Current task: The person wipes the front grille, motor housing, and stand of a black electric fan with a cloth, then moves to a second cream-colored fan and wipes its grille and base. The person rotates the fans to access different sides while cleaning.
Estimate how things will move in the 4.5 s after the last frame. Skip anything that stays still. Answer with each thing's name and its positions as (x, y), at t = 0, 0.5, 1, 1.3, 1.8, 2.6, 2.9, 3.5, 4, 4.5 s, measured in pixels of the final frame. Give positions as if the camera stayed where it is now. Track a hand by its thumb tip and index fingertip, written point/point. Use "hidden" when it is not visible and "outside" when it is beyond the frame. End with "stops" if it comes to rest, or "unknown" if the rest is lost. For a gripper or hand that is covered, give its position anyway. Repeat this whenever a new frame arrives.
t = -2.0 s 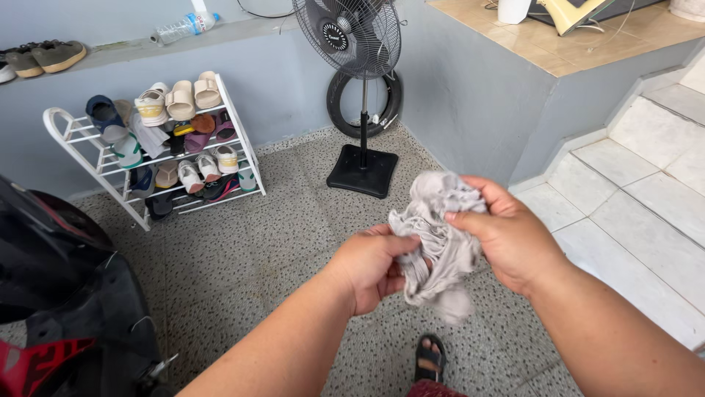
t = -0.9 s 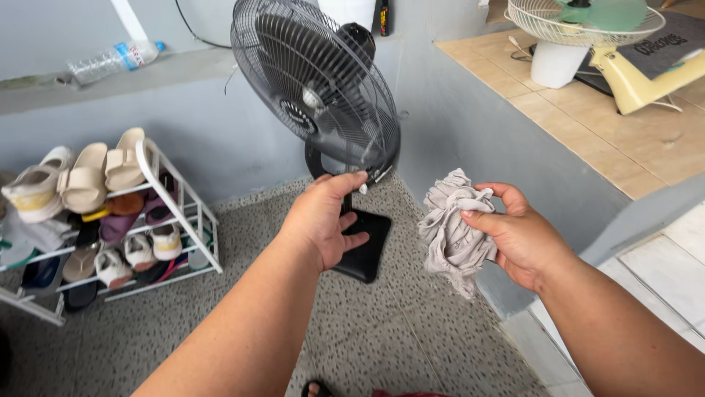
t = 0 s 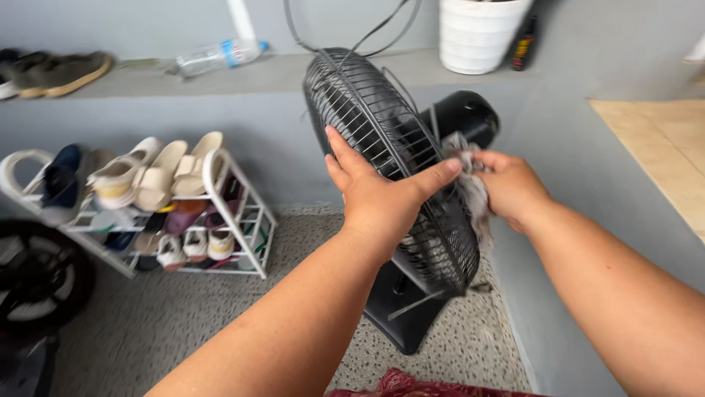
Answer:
light grey cloth: (468, 182) (420, 107) (467, 253) (473, 220) (412, 87) (414, 124) (428, 43) (375, 56) (391, 110) (402, 55)
black pedestal fan: (405, 171) (398, 177) (398, 180) (395, 180) (400, 179) (406, 194) (384, 176) (387, 162) (393, 159) (400, 161)
left hand: (451, 169)/(324, 137) (444, 168)/(330, 127) (421, 175)/(327, 130) (415, 178)/(322, 135) (430, 174)/(332, 130) (423, 180)/(326, 135) (401, 179)/(306, 136) (388, 181)/(316, 131) (389, 176)/(316, 129) (390, 174)/(314, 129)
right hand: (466, 173)/(462, 158) (413, 109)/(398, 108) (472, 248)/(464, 229) (481, 214)/(471, 206) (419, 85)/(403, 58) (441, 153)/(422, 144) (433, 36)/(410, 13) (375, 54)/(360, 42) (410, 128)/(398, 129) (403, 38)/(377, 28)

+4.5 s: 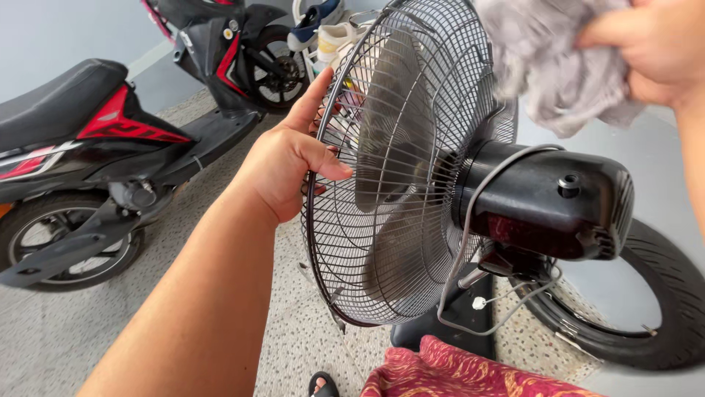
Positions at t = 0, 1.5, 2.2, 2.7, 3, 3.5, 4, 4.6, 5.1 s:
light grey cloth: (556, 61) (424, 337) (240, 297) (295, 223) (375, 193) (413, 214) (486, 41) (375, 294) (406, 93)
black pedestal fan: (446, 185) (415, 198) (418, 202) (418, 202) (419, 185) (434, 188) (426, 185) (428, 158) (427, 169)
left hand: (339, 167)/(333, 72) (335, 190)/(326, 130) (195, 355)/(252, 237) (295, 218)/(305, 184) (365, 210)/(380, 174) (423, 193)/(423, 199) (484, 43)/(502, 36) (388, 256)/(387, 292) (402, 97)/(407, 111)
right hand: (573, 35)/(547, 0) (416, 344)/(456, 331) (246, 306)/(268, 282) (320, 244)/(378, 207) (330, 267)/(406, 202) (313, 312)/(408, 264) (284, 314)/(374, 288) (286, 295)/(373, 251) (318, 283)/(408, 230)

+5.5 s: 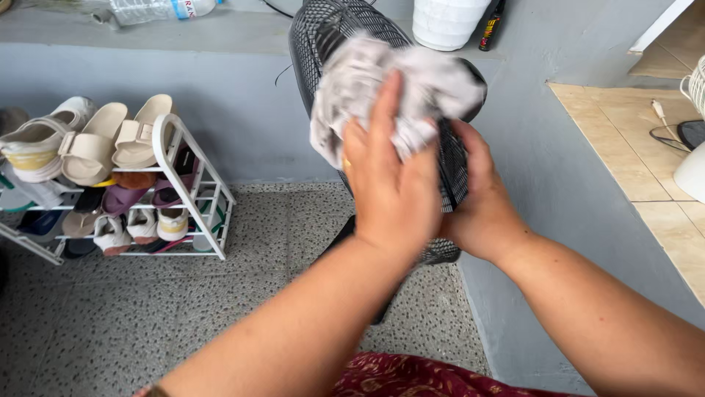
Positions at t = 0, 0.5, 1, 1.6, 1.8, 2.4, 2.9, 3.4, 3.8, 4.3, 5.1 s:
light grey cloth: (380, 94) (376, 147) (397, 321) (487, 64) (366, 46) (515, 265) (479, 189) (442, 114) (412, 66) (479, 73) (409, 91)
black pedestal fan: (402, 138) (404, 135) (388, 140) (406, 156) (405, 170) (396, 149) (404, 153) (395, 161) (397, 154) (399, 153) (404, 145)
left hand: (422, 142)/(391, 82) (414, 206)/(400, 163) (405, 307)/(395, 277) (358, 94)/(370, 37) (369, 89)/(372, 74) (374, 57)/(373, 52) (416, 117)/(394, 48) (407, 120)/(343, 30) (410, 119)/(345, 28) (418, 105)/(306, 48) (415, 112)/(313, 48)
right hand: (419, 218)/(457, 117) (419, 222)/(455, 123) (420, 231)/(454, 122) (528, 35)/(533, 5) (390, 70)/(381, 20) (520, 239)/(512, 223) (485, 191)/(483, 184) (449, 135)/(440, 129) (426, 93)/(411, 88) (478, 87)/(472, 77) (419, 82)/(417, 73)

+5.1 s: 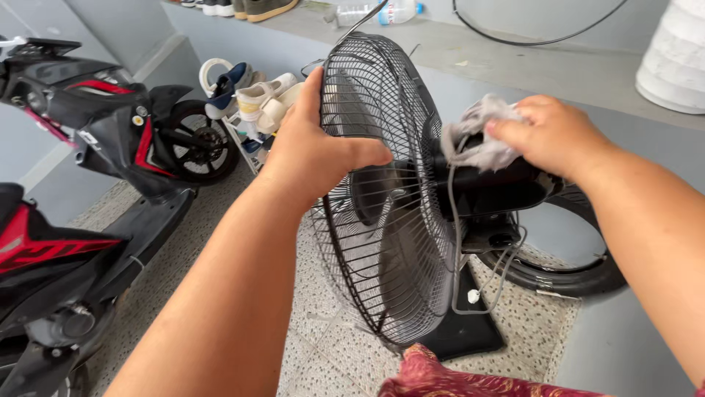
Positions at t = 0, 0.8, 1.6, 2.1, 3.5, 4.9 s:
light grey cloth: (483, 135) (534, 126) (561, 161) (529, 292) (612, 228) (441, 94)
black pedestal fan: (413, 190) (412, 187) (404, 189) (392, 193) (415, 167) (429, 153)
left hand: (384, 157)/(315, 71) (384, 154)/(313, 73) (375, 157)/(308, 71) (367, 148)/(303, 77) (643, 206)/(633, 180) (501, 193)/(495, 118)
right hand: (490, 127)/(510, 116) (536, 138)/(544, 132) (559, 175)/(561, 177) (578, 253)/(540, 248) (612, 232)/(594, 185) (447, 90)/(433, 90)

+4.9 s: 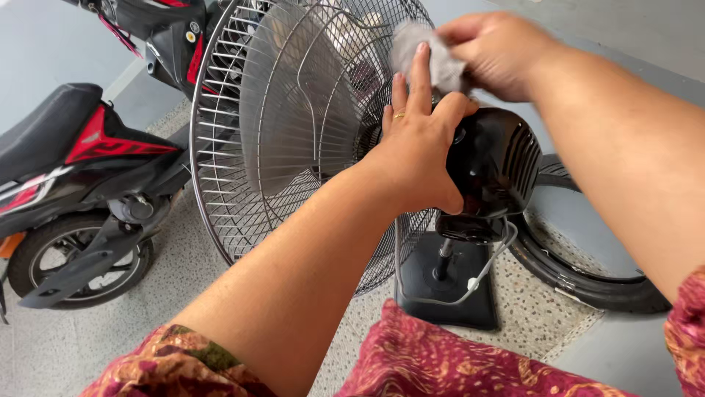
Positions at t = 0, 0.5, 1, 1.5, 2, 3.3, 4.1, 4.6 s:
light grey cloth: (435, 61) (472, 90) (517, 125) (503, 156) (506, 186) (521, 215) (516, 108) (556, 109)
black pedestal fan: (369, 143) (358, 143) (365, 145) (362, 146) (356, 148) (376, 146) (362, 164) (377, 157)
left hand: (447, 211)/(470, 111) (445, 212)/(465, 113) (445, 208)/(460, 115) (446, 206)/(450, 113) (446, 204)/(448, 111) (448, 209)/(468, 120) (206, 99)/(205, 71) (268, 75)/(279, 24)
right hand: (441, 56)/(428, 53) (456, 153)/(445, 145) (539, 124)/(526, 119) (518, 134)/(516, 111) (522, 188)/(507, 162) (512, 223)/(510, 212) (489, 113)/(503, 102) (534, 111)/(540, 98)

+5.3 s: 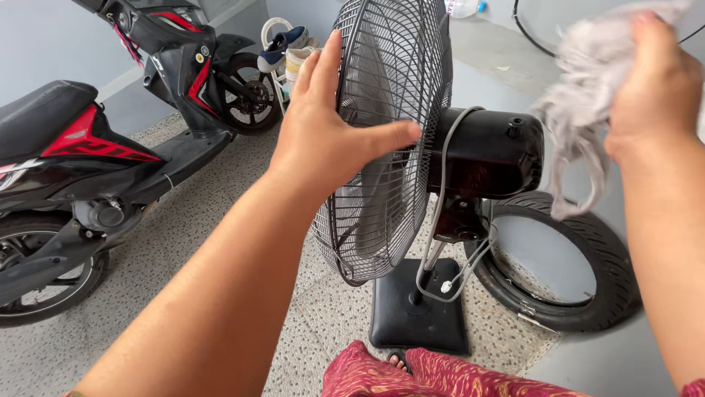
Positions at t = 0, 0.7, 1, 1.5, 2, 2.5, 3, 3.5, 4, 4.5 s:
light grey cloth: (595, 94) (534, 136) (668, 110) (513, 212) (509, 210) (509, 240) (487, 238) (499, 252) (481, 245) (448, 266)
black pedestal fan: (413, 149) (414, 146) (409, 135) (411, 140) (412, 138) (416, 138) (416, 140) (415, 137) (412, 138) (410, 140)
left hand: (410, 140)/(329, 34) (399, 135)/(356, 22) (454, 175)/(446, 149) (472, 195)/(490, 128) (477, 197)/(498, 124) (482, 192)/(493, 123) (482, 192)/(496, 122) (483, 194)/(501, 117) (482, 191)/(494, 123) (479, 189)/(490, 122)
right hand: (647, 23)/(610, 29) (558, 148)/(548, 148) (697, 64)/(670, 76) (534, 153)/(521, 156) (522, 140)/(494, 139) (517, 214)/(503, 216) (480, 240)/(480, 240) (485, 214)/(474, 194) (463, 254)/(481, 232) (435, 268)/(448, 253)

